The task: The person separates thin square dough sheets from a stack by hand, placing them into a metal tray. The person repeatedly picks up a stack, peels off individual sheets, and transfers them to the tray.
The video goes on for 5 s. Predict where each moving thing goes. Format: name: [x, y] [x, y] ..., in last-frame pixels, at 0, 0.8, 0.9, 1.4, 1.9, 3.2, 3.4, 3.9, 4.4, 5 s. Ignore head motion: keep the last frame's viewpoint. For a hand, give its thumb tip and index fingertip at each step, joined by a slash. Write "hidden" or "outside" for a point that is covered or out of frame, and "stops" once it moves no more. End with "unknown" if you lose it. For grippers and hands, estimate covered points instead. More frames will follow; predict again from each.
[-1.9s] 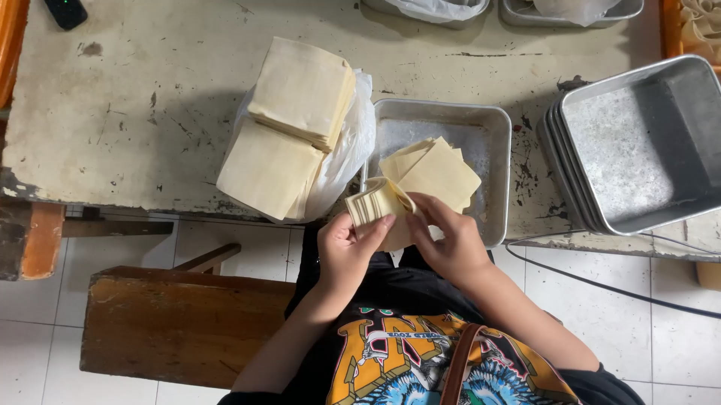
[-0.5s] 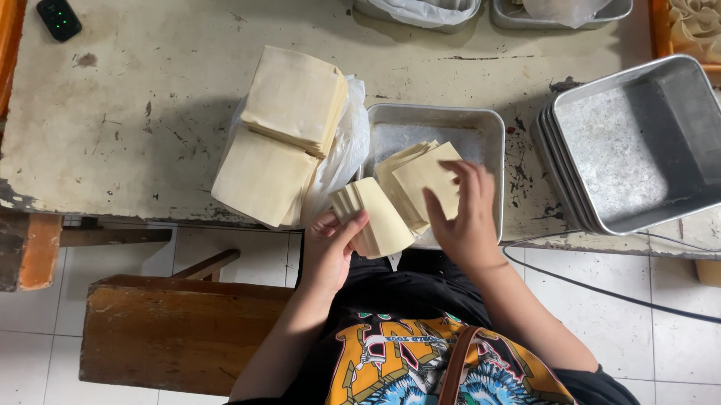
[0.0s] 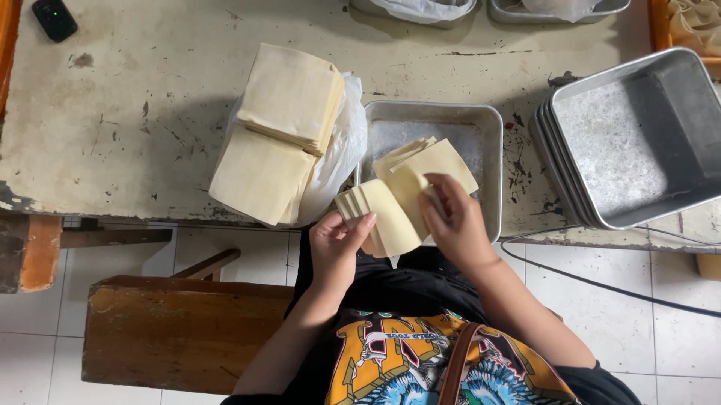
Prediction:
small stack of dough sheets: [377, 216] [377, 215] [376, 213] [385, 221] [371, 215] [379, 214] [372, 215] [384, 213] [395, 211] [390, 209]
square dough sheet: hidden [413, 184] [421, 179] [428, 176] hidden hidden hidden hidden hidden hidden
square dough sheet: hidden hidden hidden hidden hidden hidden hidden [415, 195] [433, 177] [433, 177]
left hand: [377, 211]/[373, 221] [373, 210]/[368, 217] [370, 207]/[367, 218] [385, 214]/[380, 228] [366, 211]/[362, 212] [355, 210]/[358, 211] [361, 210]/[361, 215] [372, 212]/[373, 214] [384, 216]/[384, 220] [381, 215]/[381, 215]
right hand: [425, 201]/[423, 180] [441, 180]/[432, 169] [442, 183]/[454, 136] [418, 212]/[411, 196] [429, 191]/[443, 169] [447, 172]/[449, 167] [438, 178]/[453, 152] [435, 192]/[427, 185] [389, 237]/[400, 196] [399, 225]/[402, 190]

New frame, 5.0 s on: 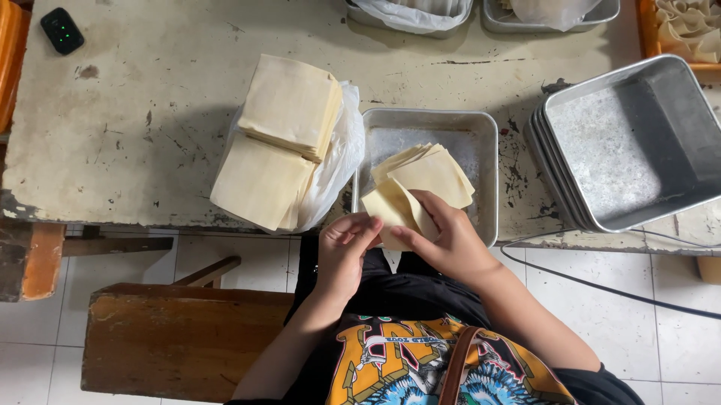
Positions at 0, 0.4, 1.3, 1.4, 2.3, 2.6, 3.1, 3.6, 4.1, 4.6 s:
small stack of dough sheets: [390, 214] [363, 223] hidden hidden hidden hidden hidden hidden hidden hidden
thick stack of dough sheets: hidden hidden [257, 181] [257, 181] [243, 183] [235, 189] [276, 159] [510, 213] [452, 204] [397, 207]
square dough sheet: [415, 209] [415, 187] hidden hidden hidden hidden hidden hidden hidden hidden
left hand: [381, 220]/[381, 220] [335, 215]/[342, 217] [329, 214]/[277, 179] [324, 226]/[261, 177] [243, 202]/[240, 184] [229, 205]/[221, 183] [197, 281]/[159, 252] [310, 206]/[390, 183] [344, 187]/[427, 179] [393, 203]/[415, 196]
right hand: [399, 229]/[401, 196] [438, 188]/[452, 181] [406, 203]/[414, 182] [371, 214]/[370, 195] [295, 197]/[279, 174] [252, 218]/[224, 176] [283, 159]/[290, 131] [401, 166]/[414, 148] [452, 193]/[462, 162] [412, 238]/[409, 201]

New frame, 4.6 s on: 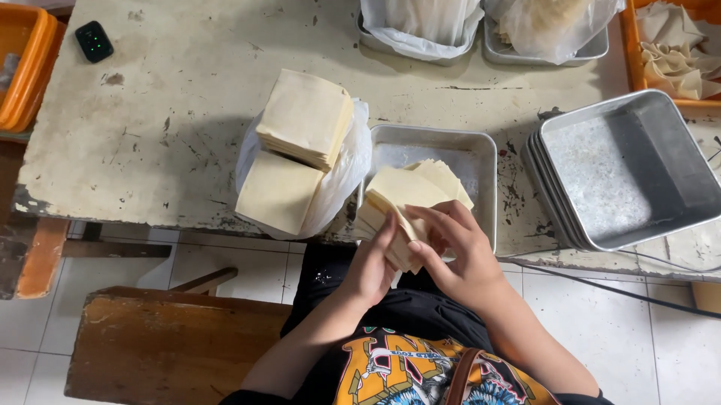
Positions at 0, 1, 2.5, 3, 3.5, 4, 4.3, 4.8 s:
thick stack of dough sheets: [397, 214] [358, 247] [371, 209] [374, 218] [376, 219] [373, 221] [366, 227] [358, 231]
left hand: [393, 209]/[413, 206] [343, 243]/[342, 229] [395, 244]/[381, 216] [388, 246]/[377, 233] [387, 252]/[382, 247] [386, 245]/[380, 237] [376, 260]/[373, 255] [376, 239]/[357, 229]
right hand: [410, 243]/[409, 207] [462, 181]/[459, 183] [388, 243]/[394, 204] [424, 224]/[417, 218] [406, 233]/[410, 217] [407, 224]/[406, 221] [393, 236]/[396, 220] [374, 256]/[380, 241]

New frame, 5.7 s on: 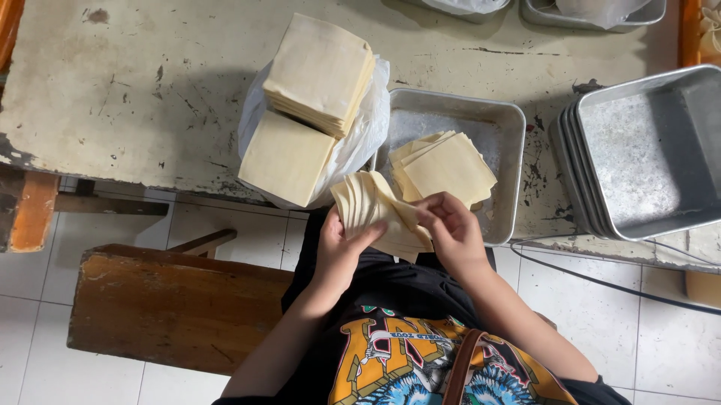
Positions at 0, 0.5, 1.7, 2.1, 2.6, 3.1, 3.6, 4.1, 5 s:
thick stack of dough sheets: [372, 211] [362, 205] [392, 182] [383, 188] [384, 188] [388, 193] [393, 197] [398, 189] [380, 205]
square dough sheet: [406, 211] [441, 179] [454, 167] [454, 167] [454, 167] [454, 167] [454, 167] [454, 167] hidden
left hand: [390, 224]/[364, 200] [364, 219]/[342, 189] [409, 214]/[396, 193] [395, 215]/[383, 198] [395, 214]/[383, 197] [412, 224]/[397, 203] [410, 229]/[400, 208] [434, 250]/[424, 228] [378, 216]/[370, 195]
right hand: [417, 209]/[414, 207] [494, 163]/[491, 164] [407, 222]/[424, 177] [441, 201]/[429, 204] [412, 221]/[415, 209] [417, 214]/[429, 190] [428, 211]/[419, 187] [415, 227]/[430, 168] [448, 188]/[453, 177]

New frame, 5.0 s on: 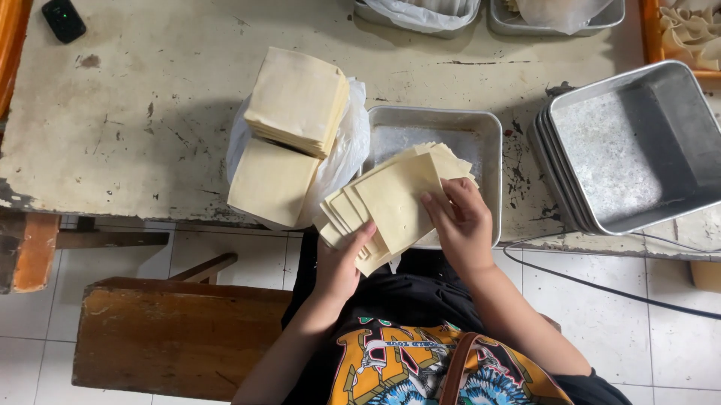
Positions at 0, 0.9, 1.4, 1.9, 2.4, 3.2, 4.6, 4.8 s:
square dough sheet: [400, 200] [423, 178] [431, 177] hidden hidden hidden hidden hidden
square dough sheet: hidden hidden hidden hidden hidden [418, 186] [437, 175] [437, 175]
left hand: [365, 229]/[358, 209] [364, 219]/[350, 203] [379, 219]/[374, 212] [374, 219]/[362, 206] [375, 223]/[364, 209] [373, 234]/[369, 226] [386, 219]/[384, 215] [391, 227]/[385, 219]
right hand: [428, 196]/[433, 185] [446, 176]/[458, 174] [385, 226]/[390, 194] [417, 185]/[442, 159] [435, 189]/[429, 181] [436, 192]/[434, 171] [392, 237]/[400, 202] [396, 229]/[396, 200]

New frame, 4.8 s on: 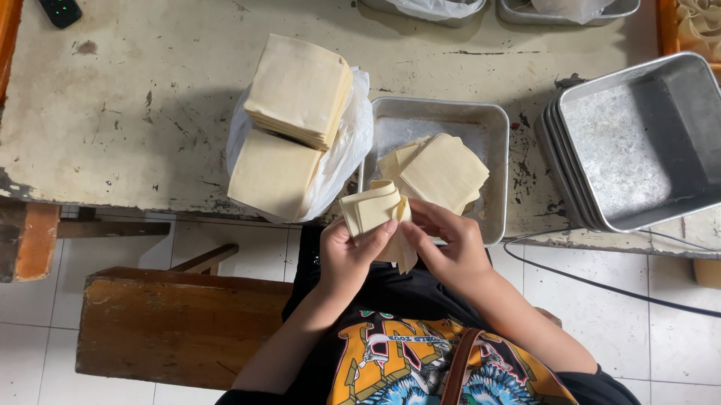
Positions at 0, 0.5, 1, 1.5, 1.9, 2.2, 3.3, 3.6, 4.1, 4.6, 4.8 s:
thick stack of dough sheets: [375, 216] [361, 218] [371, 207] [389, 204] [381, 208] [370, 217] [386, 188] [361, 193] [387, 209] [408, 212] [411, 208]
square dough sheet: [403, 231] [419, 215] [437, 174] hidden hidden hidden hidden hidden hidden hidden hidden
square dough sheet: hidden hidden hidden hidden hidden [432, 190] [439, 173] [439, 173] hidden hidden hidden
square dough sheet: hidden hidden hidden hidden hidden hidden [412, 221] [412, 221] [434, 177] [437, 167] [437, 167]
left hand: [395, 224]/[389, 216] [373, 229]/[364, 215] [365, 208]/[364, 202] [367, 200]/[379, 206] [393, 219]/[392, 222] [351, 214]/[349, 209] [379, 192]/[383, 191] [348, 200]/[356, 192] [371, 208]/[371, 211] [397, 215]/[400, 212] [419, 217]/[425, 216]
right hand: [400, 226]/[401, 196] [438, 196]/[428, 205] [411, 213]/[429, 163] [444, 172]/[470, 118] [394, 232]/[398, 204] [446, 184]/[444, 174] [437, 202]/[428, 161] [429, 204]/[420, 171] [453, 197]/[443, 188] [425, 214]/[427, 187] [423, 218]/[422, 211]

